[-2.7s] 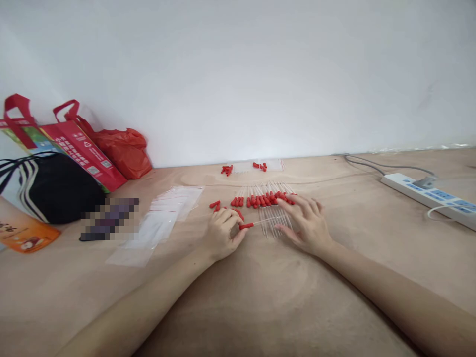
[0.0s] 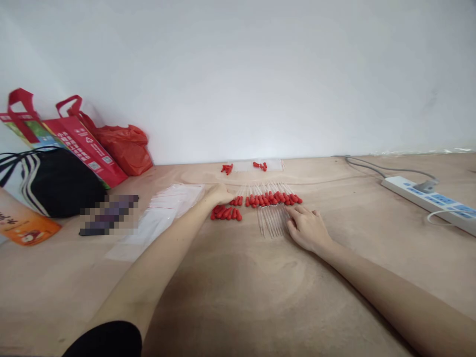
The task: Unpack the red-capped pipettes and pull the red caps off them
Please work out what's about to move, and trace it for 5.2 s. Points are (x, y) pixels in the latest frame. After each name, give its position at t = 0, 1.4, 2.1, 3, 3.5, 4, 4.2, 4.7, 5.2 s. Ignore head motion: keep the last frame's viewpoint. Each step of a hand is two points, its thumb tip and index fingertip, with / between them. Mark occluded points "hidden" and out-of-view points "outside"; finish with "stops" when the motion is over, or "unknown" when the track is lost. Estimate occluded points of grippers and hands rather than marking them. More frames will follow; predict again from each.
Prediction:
red pipette cap: (233, 201) (252, 232) (219, 204) (216, 200) hidden hidden hidden hidden hidden
clear glass pipette: (237, 191) (266, 234) (283, 207) (289, 215) hidden hidden hidden hidden hidden
red pipette cap: (237, 201) (237, 201) (237, 201) (237, 201) (237, 201) (251, 225) (252, 229) (254, 233) (254, 238)
clear glass pipette: hidden hidden hidden hidden hidden (268, 226) (268, 231) (267, 233) (267, 237)
left hand: (235, 198)/(229, 202) (255, 236)/(253, 231) (219, 208)/(224, 203) (223, 199)/(221, 201) (235, 200)/(232, 204) (246, 227)/(246, 230) (248, 230)/(247, 232) (256, 236)/(257, 229) (254, 237)/(252, 239)
right hand: (292, 218)/(285, 212) (268, 235)/(266, 233) (290, 215)/(283, 208) (294, 219)/(288, 215) (293, 215)/(288, 213) (277, 228)/(274, 212) (273, 231)/(266, 225) (267, 234)/(263, 230) (270, 236)/(267, 235)

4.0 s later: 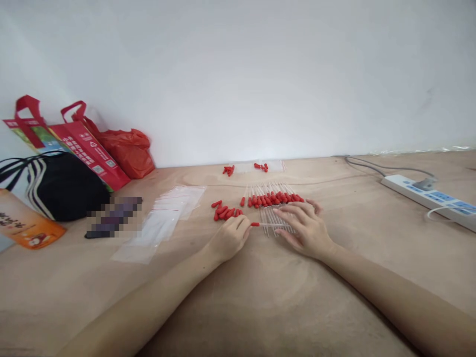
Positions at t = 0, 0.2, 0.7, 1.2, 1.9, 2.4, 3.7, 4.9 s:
red pipette cap: (254, 224) (256, 228) (258, 232) (258, 236) (227, 203) (210, 204) hidden hidden
clear glass pipette: (271, 225) (271, 230) (270, 232) (270, 236) (284, 207) (295, 210) hidden hidden
red pipette cap: (242, 202) (242, 202) (242, 202) (242, 202) (242, 202) (242, 202) (251, 227) (236, 220)
clear glass pipette: (245, 191) (245, 191) (245, 191) (245, 191) (245, 191) (245, 191) (270, 223) (285, 219)
left hand: (249, 226)/(249, 229) (251, 230)/(251, 232) (260, 235)/(260, 229) (258, 236)/(255, 238) (223, 208)/(229, 203) (217, 203)/(215, 202) (246, 229)/(247, 232) (231, 220)/(234, 221)
right hand: (280, 227)/(277, 211) (276, 230)/(270, 225) (271, 233)/(266, 229) (273, 235)/(270, 234) (294, 214)/(286, 210) (301, 212)/(295, 209) (278, 230)/(273, 217) (290, 221)/(284, 218)

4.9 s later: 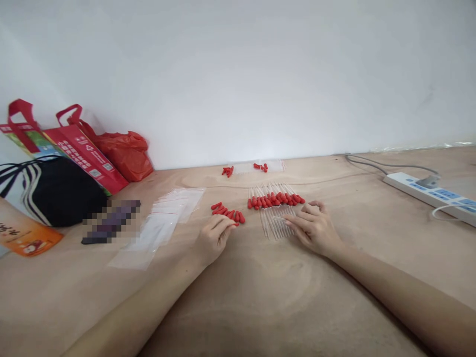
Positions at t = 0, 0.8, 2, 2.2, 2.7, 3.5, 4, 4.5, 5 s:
red pipette cap: (235, 224) (202, 206) hidden hidden hidden hidden hidden hidden hidden
clear glass pipette: (286, 221) (297, 213) hidden hidden hidden hidden hidden hidden hidden
red pipette cap: (250, 203) (250, 203) (245, 214) (254, 230) (255, 237) (229, 214) (220, 205) (216, 205) hidden
clear glass pipette: hidden hidden (258, 204) (271, 221) (268, 238) (276, 208) (280, 215) (282, 224) hidden
left hand: (231, 224)/(234, 224) (211, 202)/(211, 202) (240, 218)/(239, 218) (248, 233)/(249, 233) (256, 239)/(252, 240) (225, 218)/(230, 214) (220, 208)/(218, 206) (219, 208)/(217, 205) (222, 210)/(221, 210)
right hand: (291, 223)/(285, 220) (303, 216)/(296, 212) (291, 216)/(290, 198) (280, 230)/(273, 218) (275, 240)/(273, 239) (288, 219)/(282, 214) (284, 218)/(278, 214) (273, 230)/(275, 218) (279, 200)/(284, 201)

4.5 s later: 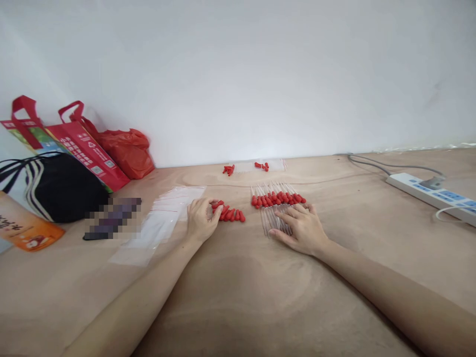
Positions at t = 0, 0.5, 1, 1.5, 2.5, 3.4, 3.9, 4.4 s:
red pipette cap: hidden (286, 199) (283, 198) (274, 235) (285, 235) (304, 205) stops
clear glass pipette: hidden hidden (278, 189) (259, 236) (251, 236) (261, 221) (266, 224) hidden
left hand: (220, 206)/(218, 203) (222, 208)/(222, 208) (223, 209)/(223, 210) (258, 237)/(260, 232) (248, 237)/(249, 241) (256, 223)/(259, 223) (271, 224)/(276, 215) (279, 228)/(280, 219)
right hand: (274, 229)/(276, 217) (280, 199)/(285, 200) (279, 193)/(281, 197) (284, 237)/(275, 233) (287, 238)/(282, 238) (299, 208)/(300, 209) stops

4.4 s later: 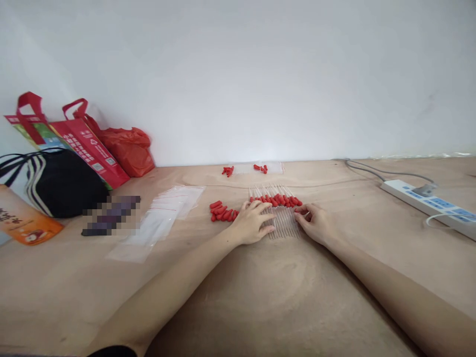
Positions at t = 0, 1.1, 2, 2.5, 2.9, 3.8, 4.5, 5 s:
red pipette cap: hidden hidden (248, 236) (251, 243) (251, 244) (208, 201) (207, 199) hidden
clear glass pipette: hidden hidden (263, 235) (266, 244) (266, 244) (286, 220) (284, 225) hidden
left hand: (275, 229)/(277, 220) (234, 189)/(231, 185) (251, 238)/(254, 238) (254, 246)/(250, 246) (252, 246)/(249, 248) (211, 205)/(207, 199) (218, 199)/(215, 199) (246, 202)/(235, 202)
right hand: (297, 214)/(296, 214) (297, 213)/(296, 213) (273, 239)/(268, 229) (276, 244)/(273, 244) (277, 246)/(275, 246) (287, 218)/(282, 216) (279, 224)/(280, 216) (290, 216)/(289, 212)

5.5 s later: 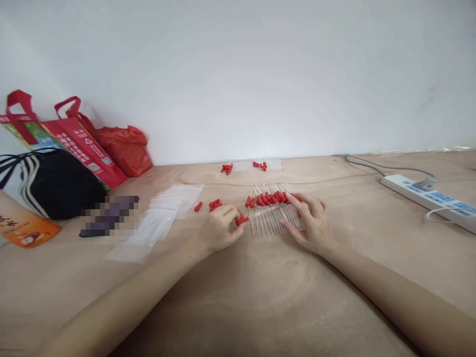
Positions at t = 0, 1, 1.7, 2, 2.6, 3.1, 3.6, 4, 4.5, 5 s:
red pipette cap: (242, 220) (250, 238) (212, 203) (197, 205) (197, 206) hidden hidden hidden hidden hidden
clear glass pipette: (260, 212) (265, 239) (283, 218) (286, 208) (285, 217) hidden hidden hidden hidden hidden
red-capped glass pipette: hidden (249, 198) (249, 198) (249, 198) (249, 198) (249, 198) (250, 198) (258, 206) (265, 228) (253, 227)
left hand: (240, 220)/(238, 222) (252, 242)/(249, 243) (211, 207)/(215, 204) (201, 208)/(199, 203) (205, 204)/(201, 205) (242, 201)/(240, 200) (250, 200)/(248, 197) (238, 214)/(242, 217) (254, 230)/(256, 229) (261, 229)/(265, 226)
right hand: (285, 221)/(286, 198) (275, 239)/(273, 239) (289, 219)/(284, 217) (294, 212)/(288, 209) (284, 220)/(283, 213) (284, 217)/(282, 218) (290, 214)/(286, 214) (285, 220)/(286, 199) (277, 231)/(268, 228) (273, 235)/(267, 218)

